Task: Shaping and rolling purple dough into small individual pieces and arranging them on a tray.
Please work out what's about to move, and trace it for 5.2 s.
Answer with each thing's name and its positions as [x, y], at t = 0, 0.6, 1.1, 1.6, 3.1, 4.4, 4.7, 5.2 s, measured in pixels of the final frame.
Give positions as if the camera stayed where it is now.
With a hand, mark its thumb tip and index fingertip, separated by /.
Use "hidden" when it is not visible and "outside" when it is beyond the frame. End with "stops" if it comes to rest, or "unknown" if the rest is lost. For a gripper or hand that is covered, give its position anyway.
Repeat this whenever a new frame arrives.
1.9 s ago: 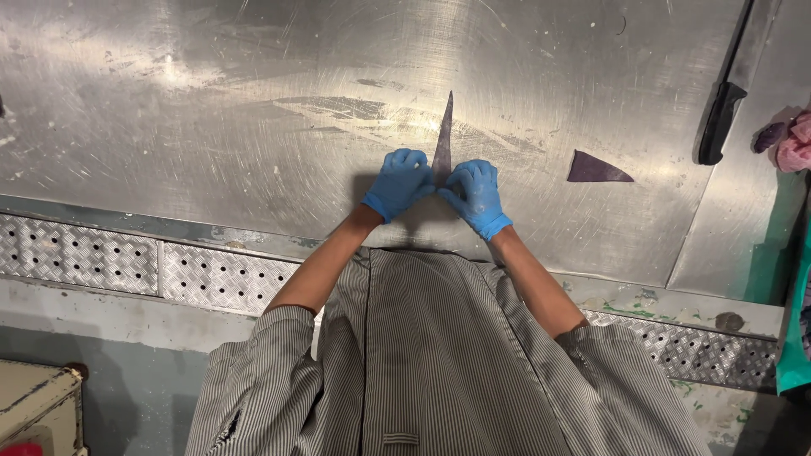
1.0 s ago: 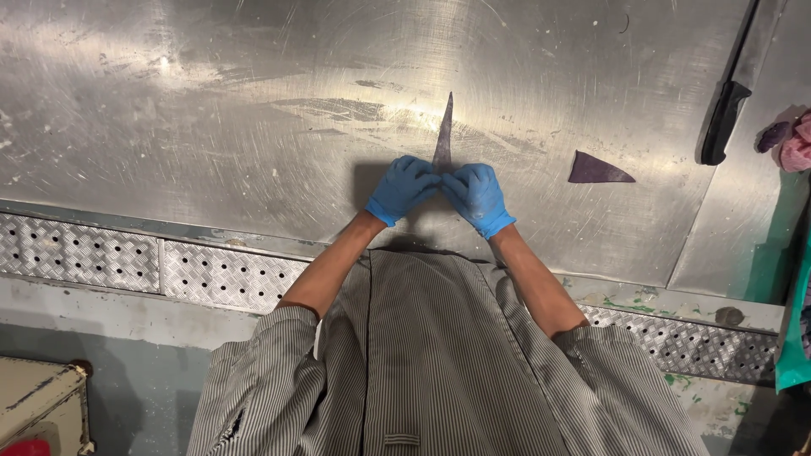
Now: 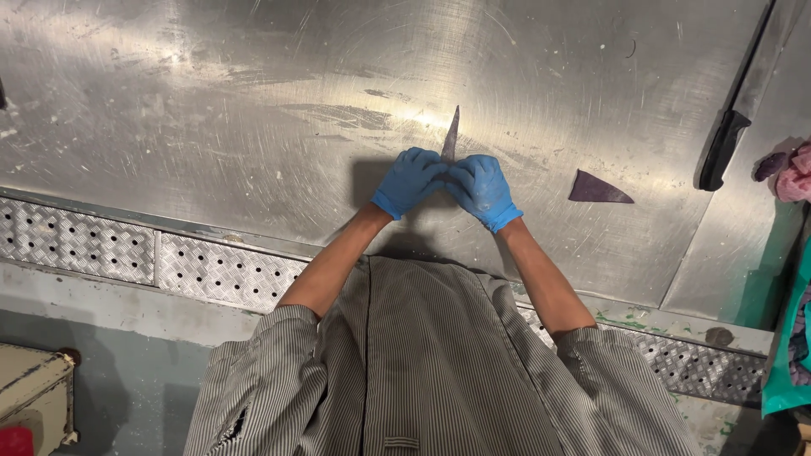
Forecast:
purple dough piece: [449, 152] [453, 156] [482, 165] [494, 179] [536, 202] [577, 214] [613, 235] [662, 260]
left hand: [442, 183]/[444, 167] [460, 171]/[458, 160] [459, 170]/[471, 170] [479, 190]/[490, 175] [501, 199]/[515, 191] [515, 206]/[530, 189] [527, 211]/[549, 192] [550, 220]/[575, 216]
right hand: [449, 187]/[450, 169] [461, 174]/[477, 140] [477, 179]/[481, 136] [487, 188]/[492, 136] [521, 193]/[538, 145] [538, 206]/[563, 161] [558, 217]/[585, 178] [589, 225]/[615, 190]

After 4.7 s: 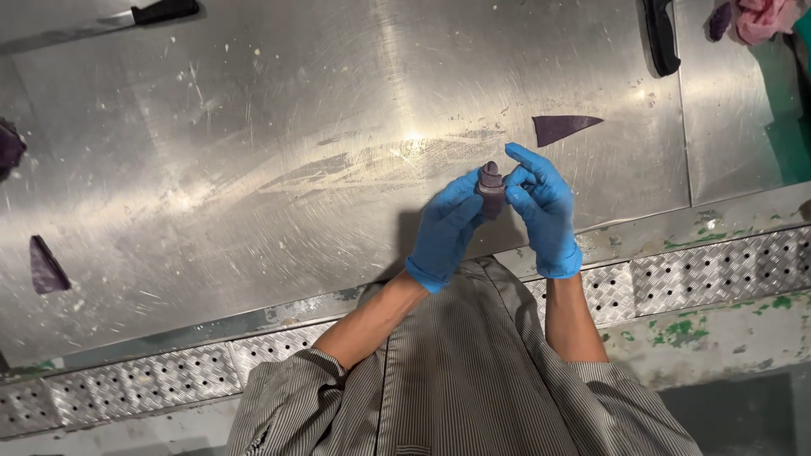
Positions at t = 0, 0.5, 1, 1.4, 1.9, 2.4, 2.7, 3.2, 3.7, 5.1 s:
purple dough piece: [490, 187] [538, 188] [599, 177] outside outside outside outside hidden hidden hidden
purple dough piece: [560, 128] [560, 128] [560, 128] [441, 159] [441, 164] [457, 173] [440, 186] [410, 203] [405, 188] [396, 173]
left hand: [473, 200]/[487, 176] [498, 198]/[520, 185] [540, 178]/[538, 150] [437, 165]/[417, 131] [426, 168]/[418, 149] [447, 178]/[439, 159] [442, 197]/[425, 173] [410, 227]/[403, 220] [448, 243]/[414, 208] [425, 241]/[400, 207]
right hand: [507, 193]/[512, 150] [533, 187]/[542, 148] [560, 195]/[550, 188] [775, 170]/[786, 164] [775, 159]/[792, 149] [730, 138]/[744, 123] [461, 171]/[434, 189] [396, 185]/[390, 185] [398, 179]/[392, 180] [402, 157]/[396, 139]

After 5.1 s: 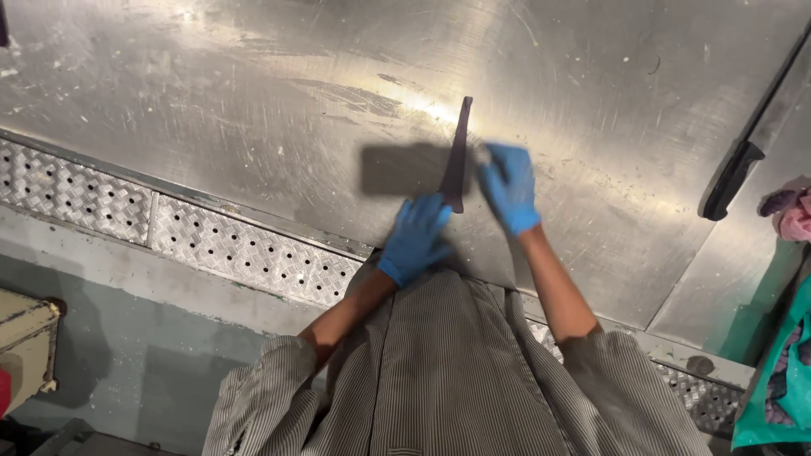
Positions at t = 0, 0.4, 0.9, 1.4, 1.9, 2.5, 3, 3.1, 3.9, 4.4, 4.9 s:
purple dough piece: [456, 167] [448, 179] [447, 182] [449, 184] [449, 179] [449, 174] [449, 172] [450, 172] [451, 165] [453, 161] [456, 168]
left hand: [448, 250]/[445, 207] [425, 220]/[424, 208] [421, 214]/[424, 208] [437, 210]/[432, 194] [436, 222]/[432, 209] [437, 206]/[436, 193] [436, 209]/[436, 202] [437, 207]/[438, 198] [444, 199]/[443, 186] [446, 193]/[446, 178] [460, 179]/[461, 168]
right hand: [484, 167]/[489, 146] [457, 227]/[456, 212] [458, 225]/[455, 215] [455, 215]/[458, 210] [448, 226]/[453, 212] [448, 211]/[455, 200] [447, 214]/[448, 199] [448, 212]/[448, 201] [450, 202]/[451, 185] [453, 195]/[453, 178] [465, 187]/[481, 155]

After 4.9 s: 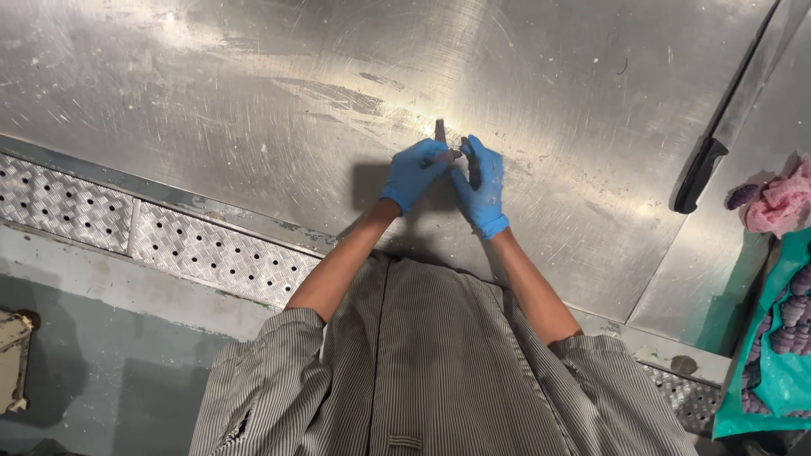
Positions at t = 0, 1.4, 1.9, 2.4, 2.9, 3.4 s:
purple dough piece: [446, 153] [504, 207] [507, 210] stops
left hand: [450, 164]/[451, 153] [493, 227]/[508, 209] [496, 225]/[508, 211] [498, 225]/[509, 209] stops
right hand: [455, 170]/[470, 138] [512, 222]/[520, 172] [515, 223]/[529, 174] [514, 222]/[530, 172] [524, 219]/[544, 171] [520, 221]/[542, 173]

